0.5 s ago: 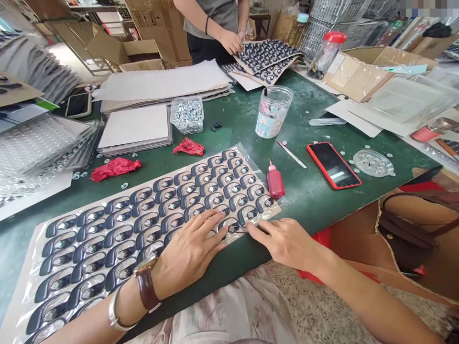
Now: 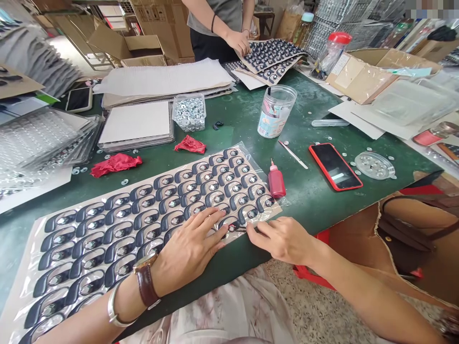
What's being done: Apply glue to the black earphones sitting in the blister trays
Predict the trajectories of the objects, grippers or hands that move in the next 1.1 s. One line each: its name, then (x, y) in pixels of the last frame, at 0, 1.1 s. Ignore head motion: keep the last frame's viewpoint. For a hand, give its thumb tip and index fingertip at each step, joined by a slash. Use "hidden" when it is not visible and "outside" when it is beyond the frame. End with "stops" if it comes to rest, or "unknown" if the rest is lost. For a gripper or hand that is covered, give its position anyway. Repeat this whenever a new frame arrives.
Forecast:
right hand: (264, 231)/(247, 227) (302, 158)/(302, 149)

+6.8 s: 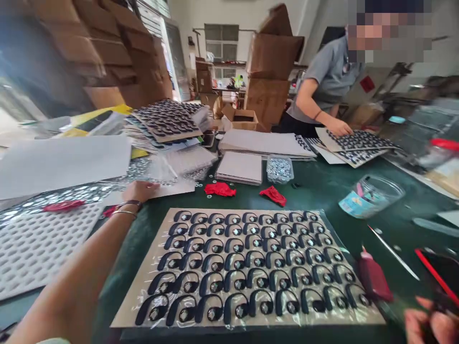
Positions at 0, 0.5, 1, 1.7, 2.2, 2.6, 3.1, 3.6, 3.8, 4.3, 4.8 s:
black tweezers: hidden hidden (378, 308) outside (413, 310) (416, 306) outside (348, 329) (338, 324) hidden hidden
larger crumpled red cloth: (220, 190) (220, 190) (220, 190) (220, 190) (214, 187) (244, 232) outside outside outside (310, 338) (310, 304)

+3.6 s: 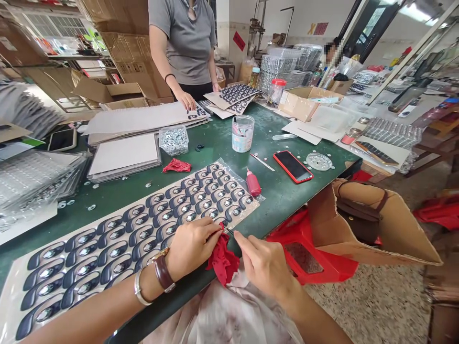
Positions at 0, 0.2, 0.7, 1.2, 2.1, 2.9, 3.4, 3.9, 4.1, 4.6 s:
black tweezers: (232, 233) (230, 235) hidden hidden hidden (263, 226) (270, 199) (287, 223) (291, 222) (275, 241)
larger crumpled red cloth: (223, 259) (223, 260) (218, 258) (216, 237) (223, 256) (189, 253) (94, 192) (92, 203) stops
left hand: (219, 230)/(222, 233) (219, 231)/(222, 233) (219, 225)/(222, 226) (220, 228)/(217, 229) (218, 228)/(217, 227) (162, 266)/(181, 252) (95, 203)/(106, 193) (152, 187)/(148, 187) (152, 186)/(146, 188) (177, 241)/(178, 232)
right hand: (250, 247)/(236, 234) (249, 250)/(234, 234) (240, 253)/(228, 235) (221, 252)/(219, 246) unknown

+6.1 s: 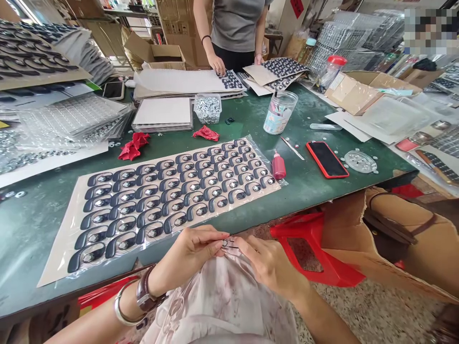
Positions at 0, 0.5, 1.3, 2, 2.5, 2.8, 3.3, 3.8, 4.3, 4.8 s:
sheet tray of black earphone-shaped pieces: (171, 197) (171, 197) (171, 197) (171, 197) (171, 197) (171, 197) (171, 197) (171, 197) (161, 200) (161, 198)
black tweezers: (234, 246) (227, 249) (220, 249) (224, 249) (223, 252) (221, 253) (220, 254) (258, 216) (287, 171) (284, 158)
small silver rhinestone: (224, 243) (217, 247) (209, 247) (214, 246) (211, 247) (211, 250) (208, 251) (253, 209) (284, 163) hidden
left hand: (223, 245)/(231, 240) (219, 252)/(223, 240) (212, 255)/(218, 241) (217, 256)/(220, 241) (216, 256)/(217, 239) (216, 259)/(218, 242) (213, 262)/(214, 243) (45, 231)/(50, 221) (207, 242)/(211, 214) (239, 250)/(241, 212)
right hand: (252, 250)/(236, 242) (243, 257)/(226, 240) (241, 253)/(222, 240) (240, 259)/(222, 242) (237, 258)/(220, 241) (236, 258)/(217, 243) (225, 262)/(212, 249) (259, 227)/(254, 213) (288, 180)/(284, 172) (286, 165)/(282, 157)

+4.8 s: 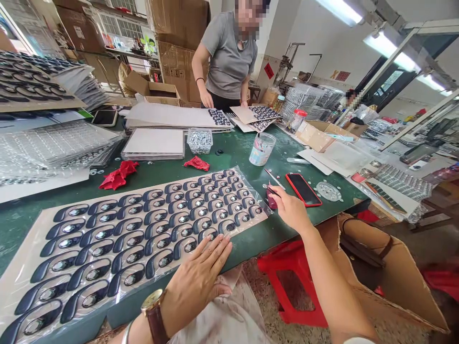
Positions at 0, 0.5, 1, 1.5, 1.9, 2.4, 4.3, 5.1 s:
sheet tray of black earphone-shaped pieces: (152, 234) (150, 229) (143, 237) (140, 234) (144, 233) (144, 233) (152, 253) (126, 230)
black tweezers: (271, 190) hidden hidden hidden hidden hidden hidden (149, 245)
left hand: (233, 293)/(235, 246) (229, 288)/(236, 248) (214, 295)/(220, 260) (210, 278)/(215, 263) (217, 267)/(213, 245) (219, 268)/(214, 244) outside (147, 252)/(158, 232)
right hand: (274, 196)/(269, 189) (259, 195)/(254, 192) (256, 211)/(248, 204) (239, 231)/(224, 230) (235, 234)/(222, 233) (237, 232)/(221, 234) unknown

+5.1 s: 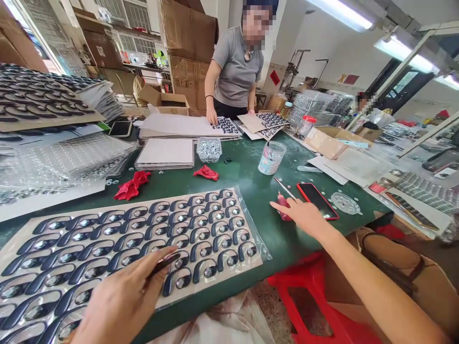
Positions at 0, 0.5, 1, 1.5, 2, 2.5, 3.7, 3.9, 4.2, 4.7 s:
sheet tray of black earphone-shaped pieces: (143, 250) (160, 247) (145, 255) (139, 252) stops
black tweezers: (164, 263) (104, 192) (130, 196) (74, 212) (182, 332) (190, 342) outside outside outside (188, 337)
red glue bottle: (283, 207) (205, 167) (174, 173) (276, 180) (257, 209) (244, 250) (240, 261) stops
left hand: (162, 270)/(173, 249) (116, 186)/(112, 195) (128, 198)/(128, 195) (98, 207)/(86, 213) (190, 320)/(199, 297) (204, 325)/(207, 305) (204, 331)/(210, 310) (206, 328)/(209, 309) (205, 330)/(210, 309) (201, 318)/(207, 304)
right hand: (304, 209)/(279, 202) (199, 158)/(195, 171) (161, 168)/(166, 177) (277, 169)/(266, 179) (267, 192)/(251, 208) (227, 253)/(227, 252) (218, 266)/(221, 260) (218, 266)/(221, 256) (218, 266)/(221, 259) (221, 264)/(225, 261)

